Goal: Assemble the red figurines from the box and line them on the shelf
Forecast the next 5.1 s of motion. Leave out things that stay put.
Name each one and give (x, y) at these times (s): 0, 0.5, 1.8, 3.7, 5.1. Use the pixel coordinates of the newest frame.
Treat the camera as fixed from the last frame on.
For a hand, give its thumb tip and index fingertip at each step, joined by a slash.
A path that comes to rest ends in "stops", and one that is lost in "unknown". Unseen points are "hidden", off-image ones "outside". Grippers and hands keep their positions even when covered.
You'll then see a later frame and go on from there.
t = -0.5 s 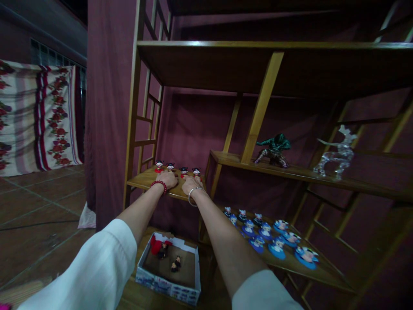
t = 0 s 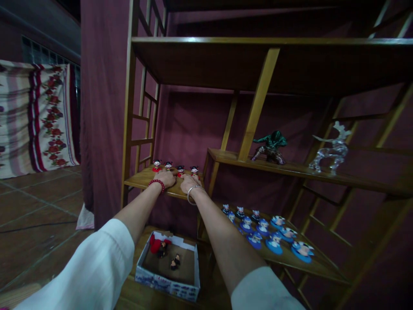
right hand: (184, 185)/(180, 177) (191, 182)/(193, 177) (189, 180)/(190, 174) (192, 182)/(192, 181) (189, 182)/(185, 180)

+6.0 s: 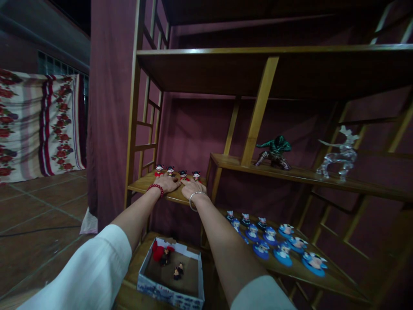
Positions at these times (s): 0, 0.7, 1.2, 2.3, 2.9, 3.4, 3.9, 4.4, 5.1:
left hand: (183, 183)/(178, 180) (182, 183)/(177, 180) (179, 183)/(177, 180) (169, 181)/(171, 181) (169, 181)/(171, 182) (170, 181)/(171, 182) (169, 181)/(170, 182) (167, 188)/(169, 190) (160, 217)/(165, 195)
right hand: (186, 188)/(182, 181) (183, 185)/(180, 182) (191, 188)/(189, 185) (189, 185)/(192, 183) (189, 187)/(190, 182) (190, 186)/(191, 184) (190, 186)/(191, 182) (187, 192)/(186, 194) (183, 215)/(184, 197)

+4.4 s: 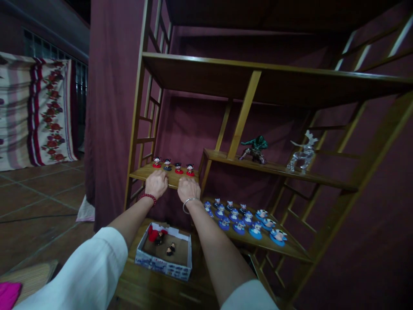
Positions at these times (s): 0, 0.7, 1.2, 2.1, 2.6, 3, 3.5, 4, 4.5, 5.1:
left hand: (165, 176)/(167, 178) (159, 199)/(164, 182) (158, 201)/(164, 182) (177, 181)/(181, 182) (168, 174)/(165, 172) (163, 172)/(161, 168) (163, 170)/(162, 168) (162, 169)/(160, 167) (170, 173)/(172, 169) (172, 172)/(172, 171)
right hand: (182, 180)/(181, 182) (178, 198)/(179, 184) stops

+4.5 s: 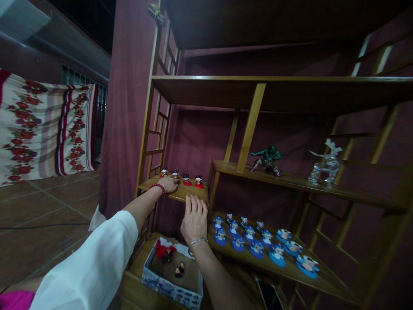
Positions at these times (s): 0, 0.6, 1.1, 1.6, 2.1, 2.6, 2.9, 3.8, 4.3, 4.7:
left hand: (178, 185)/(180, 181) (180, 184)/(180, 183) (177, 183)/(177, 182) (194, 190)/(192, 187) (195, 189)/(191, 186) (191, 188)/(190, 186) (188, 189)/(186, 189) stops
right hand: (187, 216)/(188, 196) (186, 215)/(188, 196) (186, 216)/(187, 197) (185, 218)/(188, 197) (185, 217)/(188, 197) (186, 217)/(188, 197) (185, 219)/(188, 197) (190, 180)/(191, 172) (185, 183)/(182, 177) (186, 184)/(183, 178)

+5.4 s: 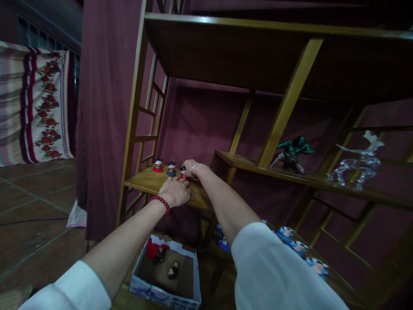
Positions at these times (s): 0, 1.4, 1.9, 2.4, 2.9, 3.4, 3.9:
left hand: (190, 188)/(189, 188) (182, 204)/(182, 196) (176, 225)/(180, 201) (170, 252)/(173, 237) (164, 295)/(164, 296) unknown
right hand: (185, 178)/(183, 172) (182, 204)/(173, 200) (184, 241)/(170, 220) (177, 259)/(164, 246) (171, 285)/(162, 278) (176, 288)/(169, 285) (181, 287)/(173, 280)

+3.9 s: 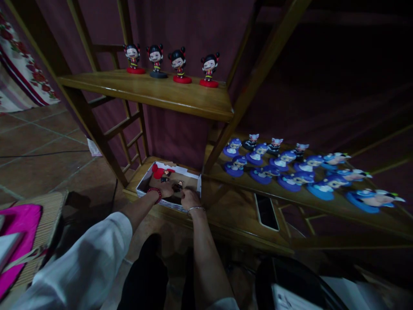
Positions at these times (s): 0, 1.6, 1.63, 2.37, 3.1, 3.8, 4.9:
red round figurine base: (159, 174) (159, 174) (159, 174) hidden hidden (170, 177) (168, 178)
small black-haired doll figurine: (165, 178) hidden hidden hidden (177, 181) (177, 189) (177, 189)
left hand: (172, 191)/(176, 186) (172, 178)/(176, 173) (172, 178)/(176, 174) (171, 180)/(172, 175) (179, 177)/(179, 175) (166, 177)/(168, 174) (165, 178)/(164, 173)
right hand: (184, 199)/(179, 194) (181, 197)/(175, 189) (181, 197)/(175, 189) (182, 196)/(178, 188) (184, 195)/(180, 189) (179, 191)/(177, 187) (180, 190)/(176, 189)

